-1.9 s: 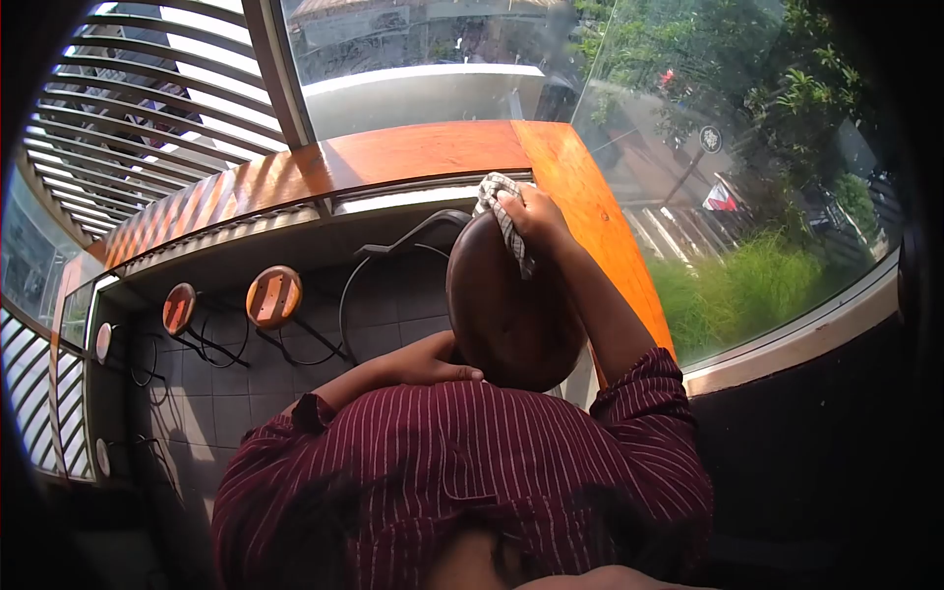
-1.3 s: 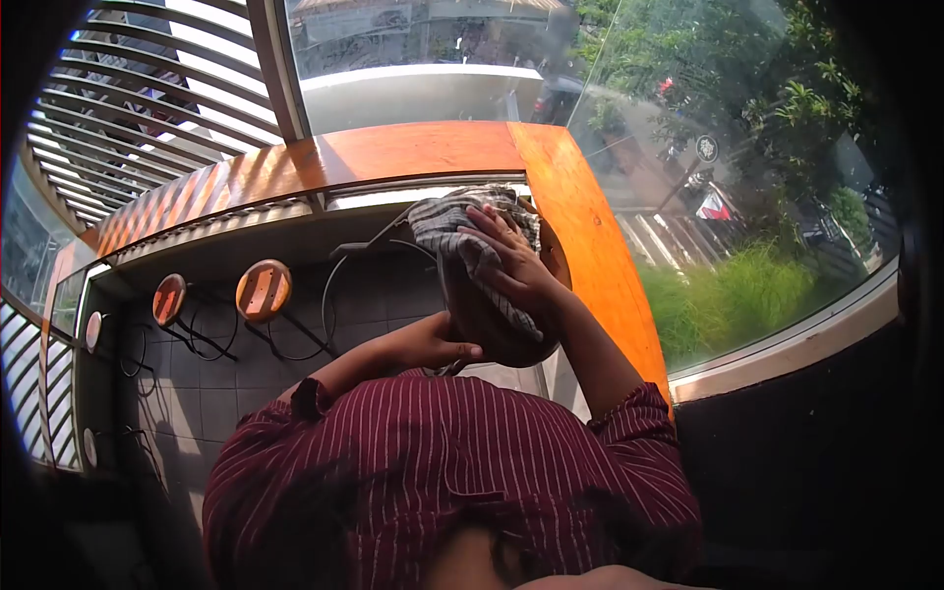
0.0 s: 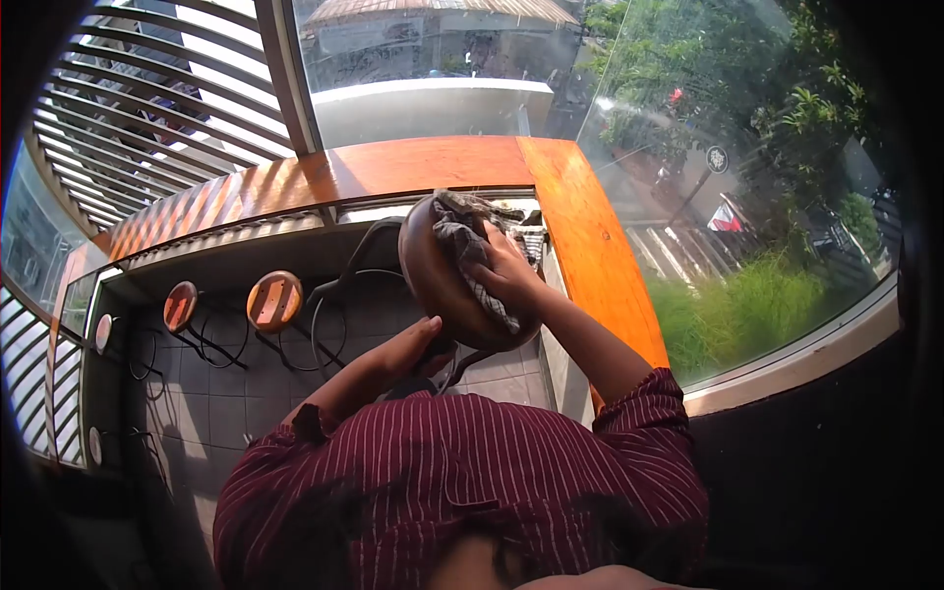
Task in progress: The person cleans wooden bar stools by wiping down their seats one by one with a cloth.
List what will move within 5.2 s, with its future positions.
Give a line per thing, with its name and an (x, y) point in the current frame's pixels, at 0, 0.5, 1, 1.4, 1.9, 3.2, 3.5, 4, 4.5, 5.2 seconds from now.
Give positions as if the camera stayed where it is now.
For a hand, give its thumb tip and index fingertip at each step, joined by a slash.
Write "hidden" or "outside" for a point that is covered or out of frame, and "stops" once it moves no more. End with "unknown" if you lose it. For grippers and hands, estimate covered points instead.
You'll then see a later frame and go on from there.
checkered cloth: (472, 240) (528, 237) (552, 298) (468, 275) (458, 316) (483, 302) (472, 291) (463, 290) (441, 286) (430, 305)
round wooden bar stool: (468, 273) (495, 294) (494, 275) (495, 283) (477, 286) (449, 283) (444, 275) (439, 288) (440, 263) (440, 263)
left hand: (434, 311)/(440, 355) (459, 338)/(462, 338) (456, 306)/(457, 314) (448, 335)/(473, 339) (415, 337)/(448, 339) (426, 280)/(418, 281) (424, 274)/(417, 275) (420, 275)/(415, 266) (424, 272)/(434, 281) (427, 307)/(436, 307)
right hand: (468, 269)/(466, 231) (525, 228)/(538, 225) (547, 288)/(560, 281) (458, 338)/(460, 290) (476, 369)/(458, 348) (483, 288)/(481, 292) (474, 278)/(473, 282) (470, 272)/(471, 276) (450, 281)/(443, 282) (455, 279)/(465, 253)

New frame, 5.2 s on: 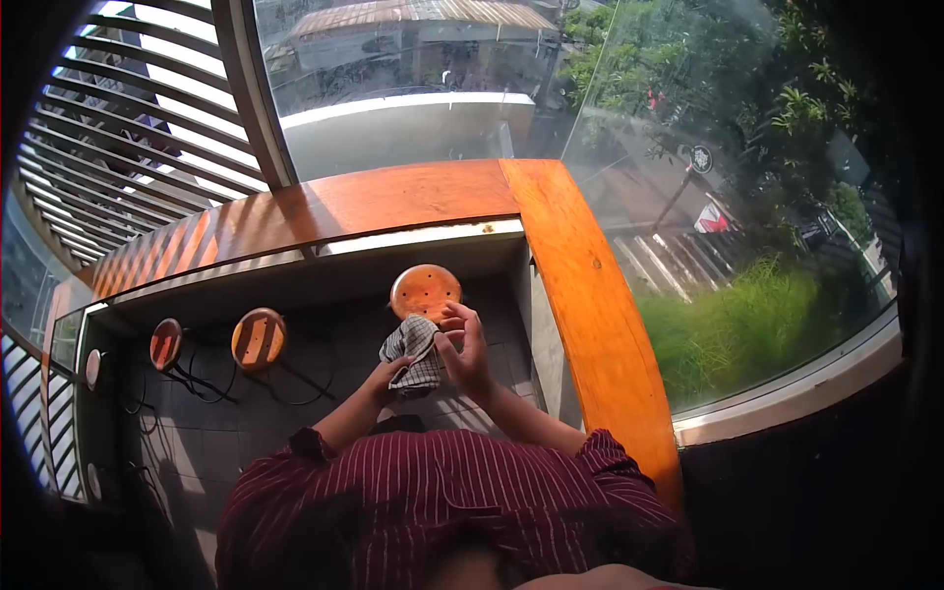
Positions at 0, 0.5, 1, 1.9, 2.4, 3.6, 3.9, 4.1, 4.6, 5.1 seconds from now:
checkered cloth: (415, 355) (311, 409) (228, 478) (179, 394) (182, 363) (242, 328) (250, 340) (259, 335) (275, 343) (254, 337)
round wooden bar stool: (258, 339) (258, 339) (258, 339) (258, 339) (258, 339) (258, 339) (258, 339) (254, 342) (262, 352) (236, 348)
left hand: (412, 359)/(422, 357) (308, 415)/(322, 414) (234, 488)/(247, 480) (177, 401)/(193, 394) (162, 371)/(169, 362) (207, 355)/(213, 360) (239, 370)/(238, 372) (242, 364)/(234, 363) (248, 357)/(249, 363) (214, 350)/(220, 359)

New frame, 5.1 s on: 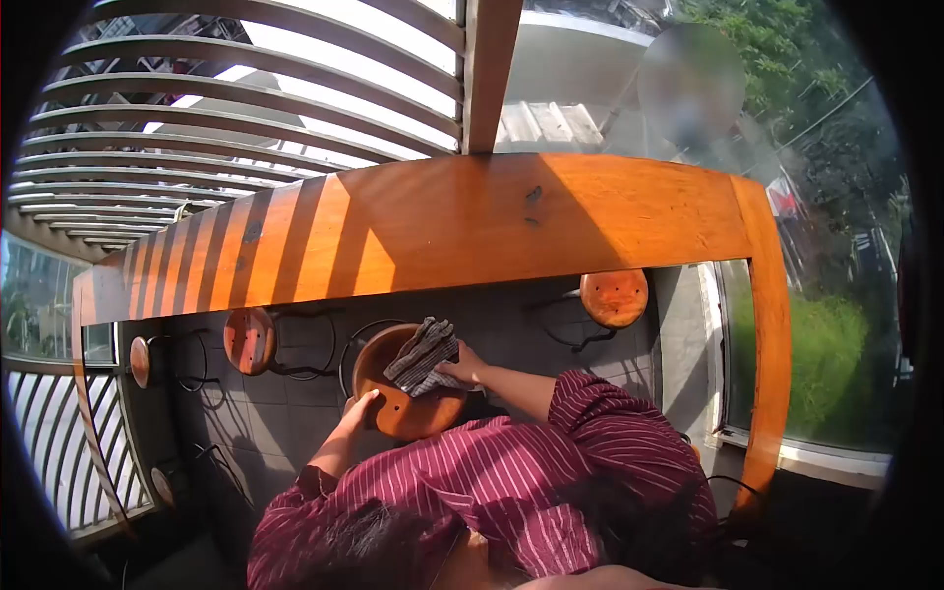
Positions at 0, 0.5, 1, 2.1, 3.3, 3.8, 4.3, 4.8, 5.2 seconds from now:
checkered cloth: (425, 357) (439, 352) (390, 420) (392, 471) (396, 495) (384, 550) (356, 575) outside (273, 588)
round wooden bar stool: (409, 382) (427, 405) (401, 485) (399, 568) (407, 521) (410, 461) (368, 576) (310, 579) outside
left hand: (377, 393)/(378, 394) (387, 416)/(384, 408) (350, 487)/(356, 471) (360, 559)/(365, 546) (351, 551)/(332, 518) (266, 504)/(263, 511) (269, 570)/(322, 542) (241, 569)/(273, 546) outside/(250, 578)
right hand: (437, 366)/(453, 340) (460, 369)/(474, 340) (416, 448)/(404, 406) (419, 486)/(427, 462) (413, 512)/(407, 480) (410, 558)/(395, 544) (387, 587)/(354, 576) outside/(300, 589) outside/(270, 583)

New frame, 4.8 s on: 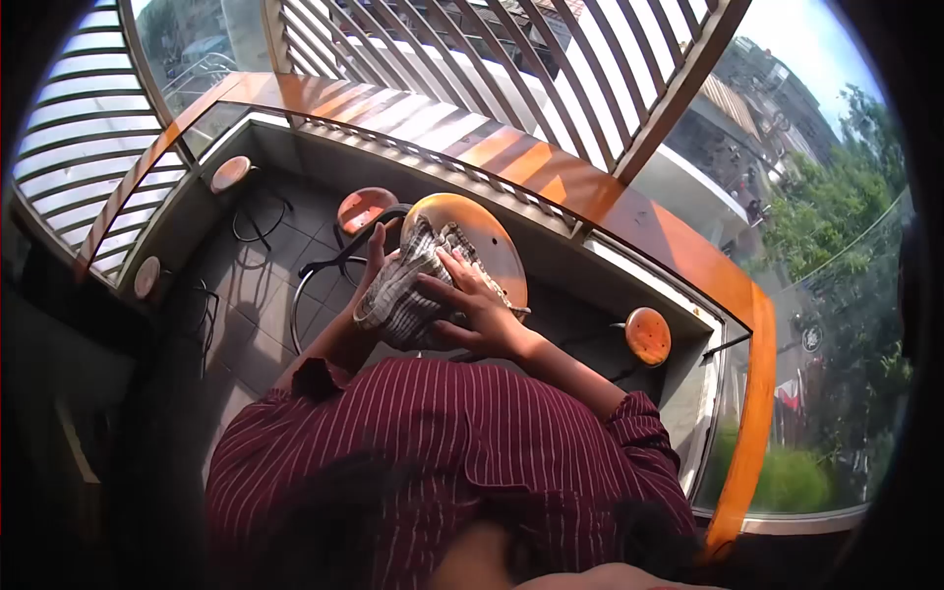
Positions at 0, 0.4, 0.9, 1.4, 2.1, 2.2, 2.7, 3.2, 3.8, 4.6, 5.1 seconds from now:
checkered cloth: (413, 283) (404, 257) (449, 259) (426, 189) (511, 181) (519, 156) (526, 168) (483, 128) (522, 168) (555, 157) (539, 158)
round wooden bar stool: (463, 265) (416, 245) (389, 231) (470, 202) (542, 189) (540, 190) (535, 176) (546, 179) (539, 170) (545, 213) (517, 210)
left hand: (381, 227)/(435, 237) (376, 233)/(398, 230) (332, 225)/(353, 223) (398, 181)/(436, 178) (482, 171)/(500, 180) (487, 170)/(498, 181) (479, 150)/(492, 169) (487, 145)/(498, 163) (473, 140)/(492, 151) (486, 171)/(500, 189) (467, 179)/(472, 197)
right hand: (441, 325)/(429, 279) (424, 298)/(412, 248) (454, 293)/(450, 255) (424, 238)/(417, 183) (534, 197)/(518, 160) (531, 177)/(522, 144) (541, 196)/(525, 160) (508, 129)/(497, 116) (538, 209)/(512, 163) (561, 176)/(561, 150) (542, 182)/(537, 154)

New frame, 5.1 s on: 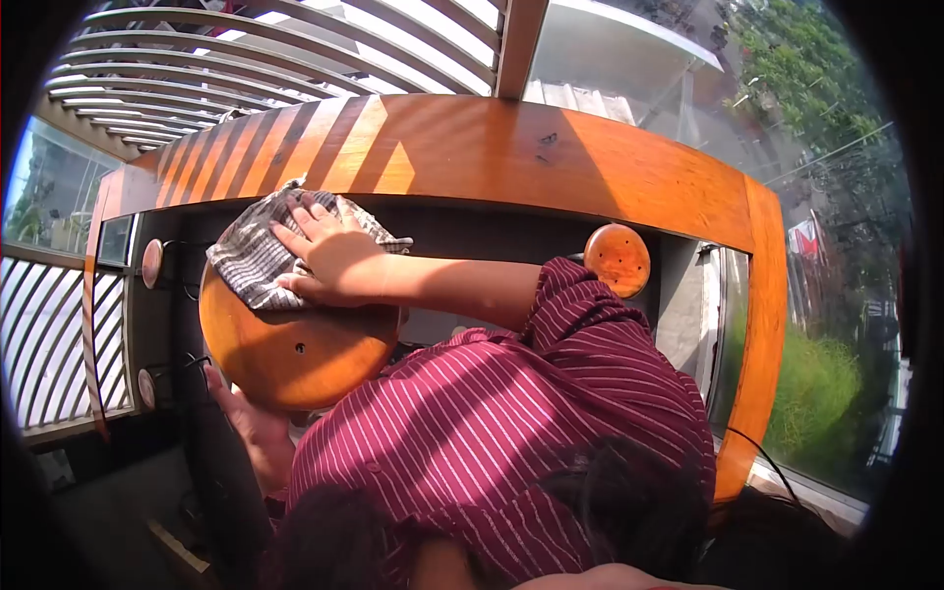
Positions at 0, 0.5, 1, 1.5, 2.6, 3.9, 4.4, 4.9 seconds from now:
checkered cloth: (273, 248) (271, 243) (343, 321) (375, 311) (426, 434) (400, 296) (427, 284) (479, 291)
round wooden bar stool: (301, 310) (340, 318) (420, 300) (461, 332) (420, 393) (338, 348) (368, 317) (430, 301)
left hand: (206, 368)/(244, 336) (236, 375)/(277, 340) (335, 350)/(332, 306) (395, 369)/(403, 326) (316, 335)/(381, 362) (268, 391)/(283, 384) (317, 318)/(325, 316) (394, 291)/(398, 291)
right hand: (286, 292)/(273, 235) (280, 236)/(297, 215) (366, 362)/(328, 319) (381, 320)/(373, 287) (415, 459)/(415, 450) (406, 314)/(399, 312) (424, 299)/(436, 291) (473, 292)/(481, 293)

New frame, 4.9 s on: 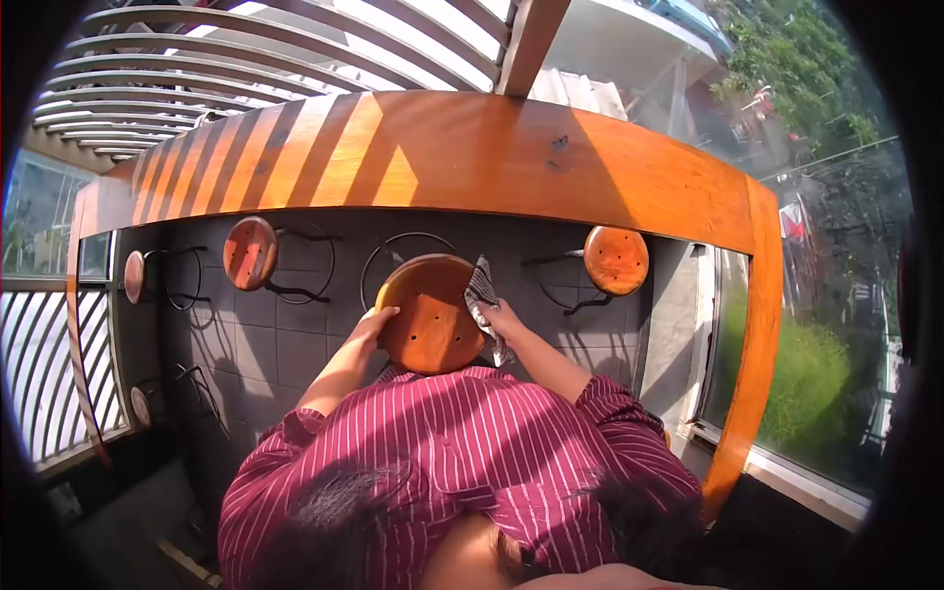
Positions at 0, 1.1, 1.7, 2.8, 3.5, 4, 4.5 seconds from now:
checkered cloth: (482, 299) hidden (448, 272) (317, 324) (225, 340) (210, 328) (174, 291)
round wooden bar stool: (432, 313) hidden (458, 241) (458, 241) hidden hidden hidden
left hand: (395, 306)/(398, 304) (449, 234)/(450, 227) (442, 252)/(444, 256) (284, 331)/(276, 317) (197, 343)/(189, 323) (195, 337)/(183, 322) (173, 297)/(157, 285)
right hand: (478, 302)/(484, 300) (504, 241)/(506, 236) (455, 254)/(444, 252) (329, 311)/(327, 307) (233, 322)/(241, 332) (199, 311)/(205, 315) (173, 284)/(176, 287)

